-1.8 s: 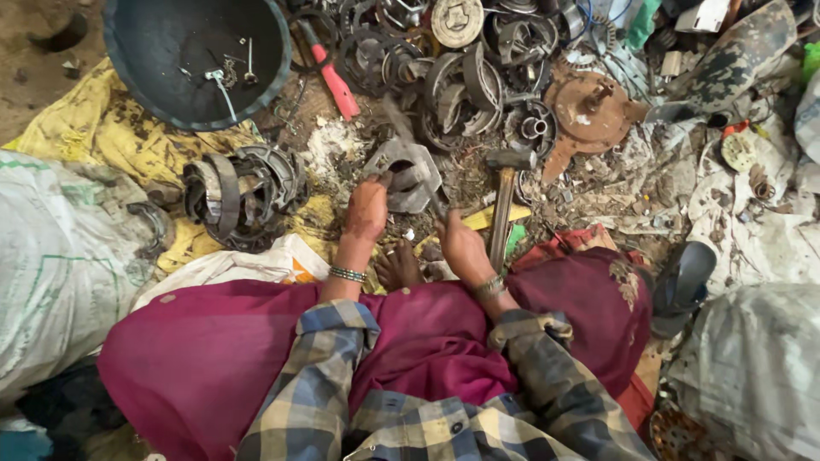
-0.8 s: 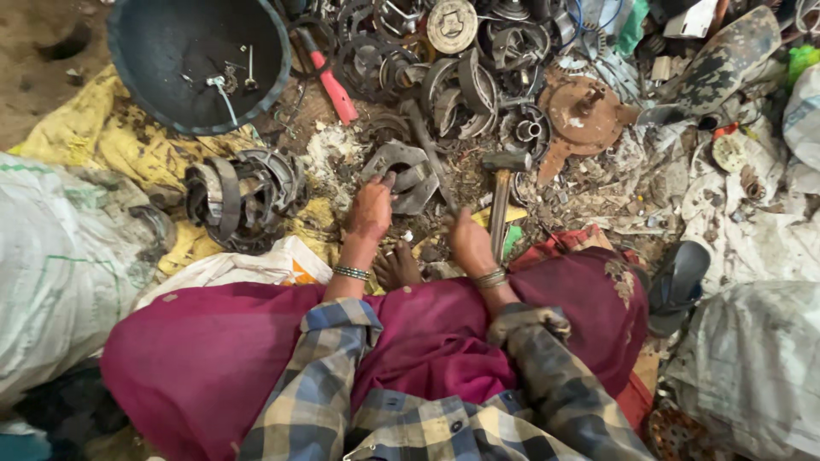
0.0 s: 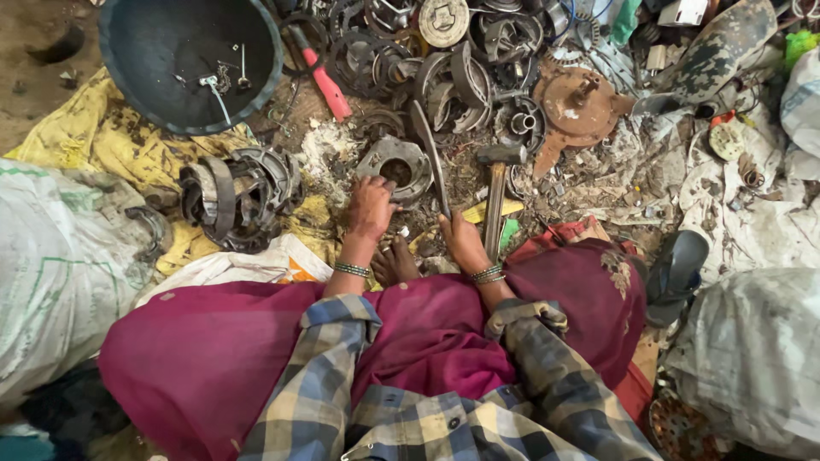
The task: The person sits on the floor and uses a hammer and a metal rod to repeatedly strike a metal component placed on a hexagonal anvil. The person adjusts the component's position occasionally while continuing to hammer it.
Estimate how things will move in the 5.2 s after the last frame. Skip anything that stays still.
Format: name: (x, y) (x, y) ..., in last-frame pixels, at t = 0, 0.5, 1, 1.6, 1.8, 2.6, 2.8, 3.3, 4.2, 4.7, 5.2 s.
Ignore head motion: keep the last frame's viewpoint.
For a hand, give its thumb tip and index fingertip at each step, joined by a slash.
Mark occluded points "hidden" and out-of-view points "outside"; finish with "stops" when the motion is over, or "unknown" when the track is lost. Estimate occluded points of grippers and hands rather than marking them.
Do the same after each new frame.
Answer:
long curved metal bar: (432, 154) (443, 136) (449, 140) (420, 149) (451, 135) (446, 132) (417, 157) (472, 148) (437, 140) (435, 149) (430, 152)
small curved metal brake shoe: (400, 191) (396, 193) (400, 194) (399, 194) (400, 196) (398, 197) (395, 195) (400, 192) (398, 180) (402, 175) (392, 174)
left hand: (400, 207)/(392, 184) (394, 201)/(398, 196) (400, 197)/(399, 195) (397, 201)/(399, 202) (397, 203)/(398, 204) (394, 199)/(395, 199) (396, 200)/(397, 201) (403, 196)/(401, 194) (412, 194)/(405, 184) (398, 174)/(397, 159) (382, 191)/(376, 168)

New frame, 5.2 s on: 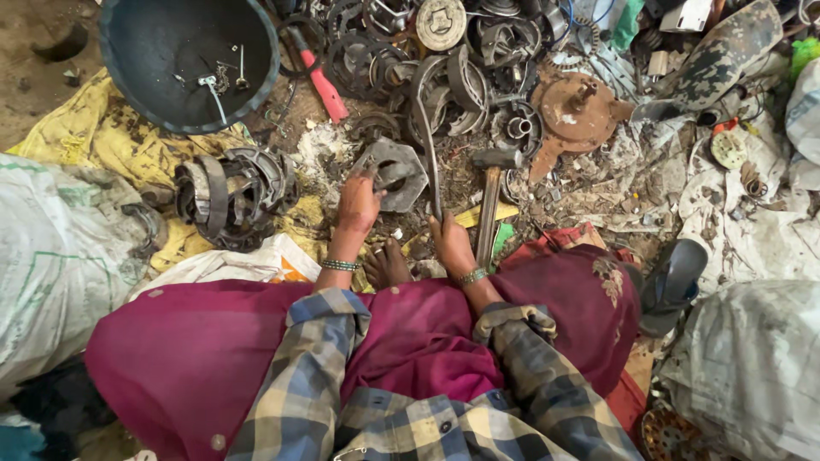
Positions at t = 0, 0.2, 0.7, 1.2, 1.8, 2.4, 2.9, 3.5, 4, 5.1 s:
long curved metal bar: (429, 154) (455, 152) (486, 147) (500, 172) (422, 152) (434, 171) (425, 160) (438, 142) (416, 143) (494, 153)
left hand: (380, 191)/(375, 169) (379, 187)/(379, 179) (383, 187)/(380, 186) (381, 178)/(381, 171) (386, 171)/(384, 175) (380, 174)/(379, 182) (387, 169)/(381, 170) (384, 174)/(384, 175) (388, 170)/(385, 173) (386, 179)/(379, 174)
right hand: (431, 217)/(441, 215) (440, 220)/(447, 216) (452, 218)/(459, 213) (451, 220)/(459, 214) (445, 220)/(454, 214) (444, 224)/(457, 218) (440, 222)/(453, 215) (449, 218)/(461, 214) (441, 220)/(452, 214) (462, 214)/(469, 210)

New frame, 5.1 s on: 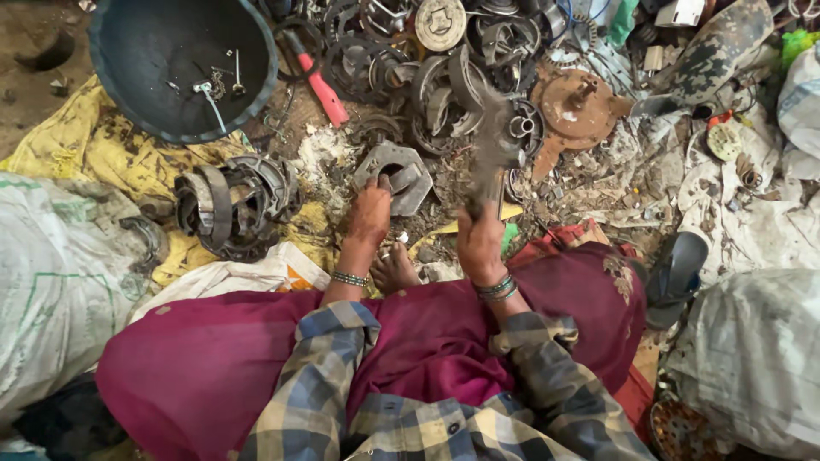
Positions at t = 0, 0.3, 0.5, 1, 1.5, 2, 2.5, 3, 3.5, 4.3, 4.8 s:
long curved metal bar: (491, 154) (439, 170) (465, 135) (486, 134) (496, 128) (494, 127) (495, 143) (495, 141) (479, 130) (424, 146) (428, 155)
left hand: (383, 184)/(377, 179) (384, 192)/(380, 185) (381, 181)/(381, 188) (387, 194)/(386, 182) (390, 182)/(387, 190) (391, 186)/(387, 189) (392, 187)/(389, 191) (390, 187)/(387, 193) (388, 184)/(385, 191) (384, 185)/(381, 187) (374, 192)/(376, 175)
right hand: (462, 216)/(468, 211) (448, 227)/(461, 215) (458, 218)/(466, 212) (460, 216)/(467, 211) (466, 210)/(473, 206) (465, 211)/(471, 206) (466, 211)/(473, 204) (465, 207)/(472, 201) (459, 208)/(467, 205) (444, 216)/(457, 212) (444, 220)/(456, 217)

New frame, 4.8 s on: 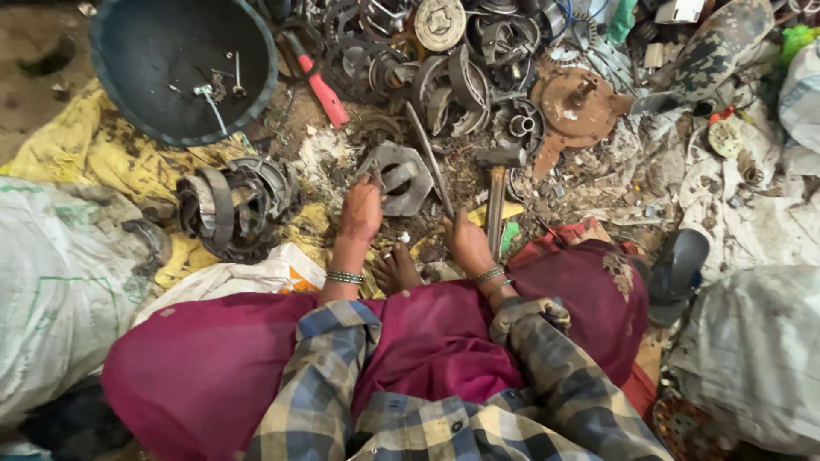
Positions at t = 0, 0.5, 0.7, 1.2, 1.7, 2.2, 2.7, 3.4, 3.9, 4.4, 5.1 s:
long curved metal bar: (429, 156) (465, 166) (446, 158) (424, 162) (436, 166) (429, 163) (439, 162) (450, 142) (427, 143) (455, 146) (427, 159)
small curved metal brake shoe: (392, 178) (395, 177) (392, 178) (400, 184) (405, 185) (402, 181) (404, 182) (402, 178) (397, 174) (394, 175) (351, 159)
left hand: (375, 193)/(377, 176) (381, 177)/(380, 181) (379, 179)/(379, 178) (389, 181)/(385, 183) (389, 182)/(384, 181) (389, 181)/(384, 174) (388, 189)/(393, 176) (390, 192)/(393, 172) (381, 194)/(383, 171) (387, 200)/(379, 174) (338, 161)/(344, 167)

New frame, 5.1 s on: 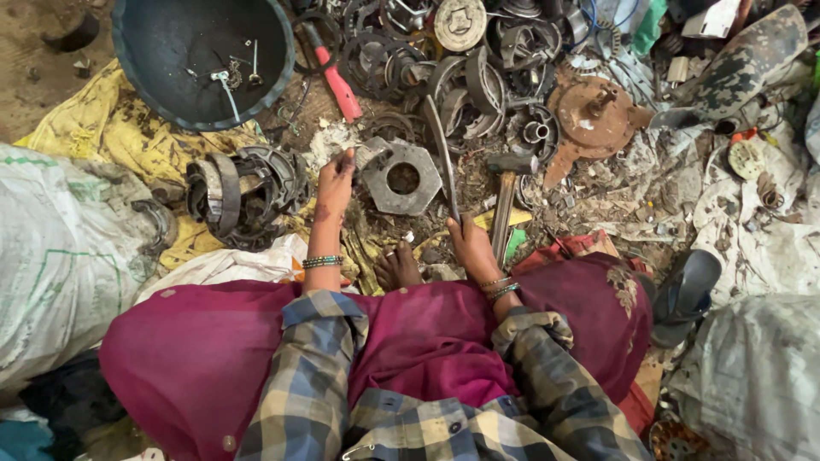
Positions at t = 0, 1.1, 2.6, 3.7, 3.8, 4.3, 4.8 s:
long curved metal bar: (443, 156) (397, 148) (398, 155) (406, 139) (466, 147) (498, 149) (469, 155)
small curved metal brake shoe: (366, 152) (387, 165) (386, 162) (384, 150) (385, 158) stops
left hand: (354, 153)/(359, 160) (372, 145)/(371, 167) (375, 143)/(372, 164) (364, 130)/(363, 149) (365, 137)/(364, 157) stops
right hand: (449, 220)/(459, 224) (421, 226)/(431, 225) (415, 223)/(428, 224) (429, 228)/(443, 222) (442, 230)/(448, 226) (450, 229)/(454, 228) (441, 230)/(447, 224)

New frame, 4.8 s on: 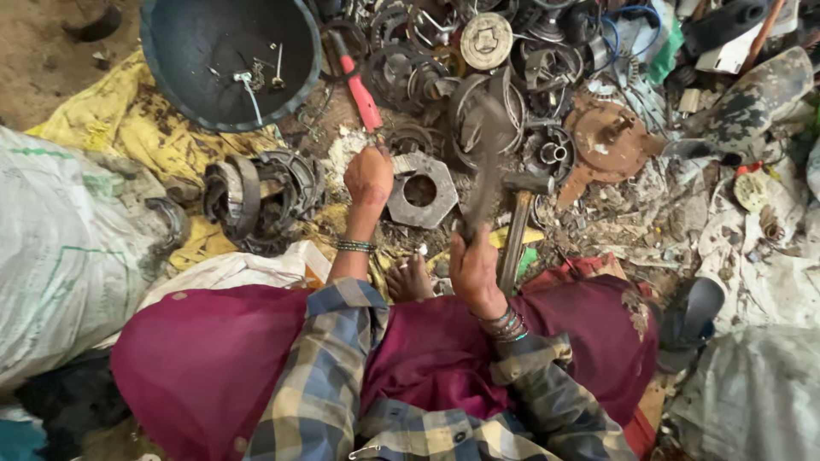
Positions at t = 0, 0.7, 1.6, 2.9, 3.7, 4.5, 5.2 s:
long curved metal bar: (487, 166) (430, 177) (414, 175) (504, 153) (412, 156) (459, 150) (408, 162)
right hand: (455, 238)/(462, 233) (436, 238)/(450, 236) (440, 236)/(448, 231) (453, 230)/(461, 222) (432, 227)/(444, 226) (440, 222)/(451, 221) (431, 236)/(445, 235)

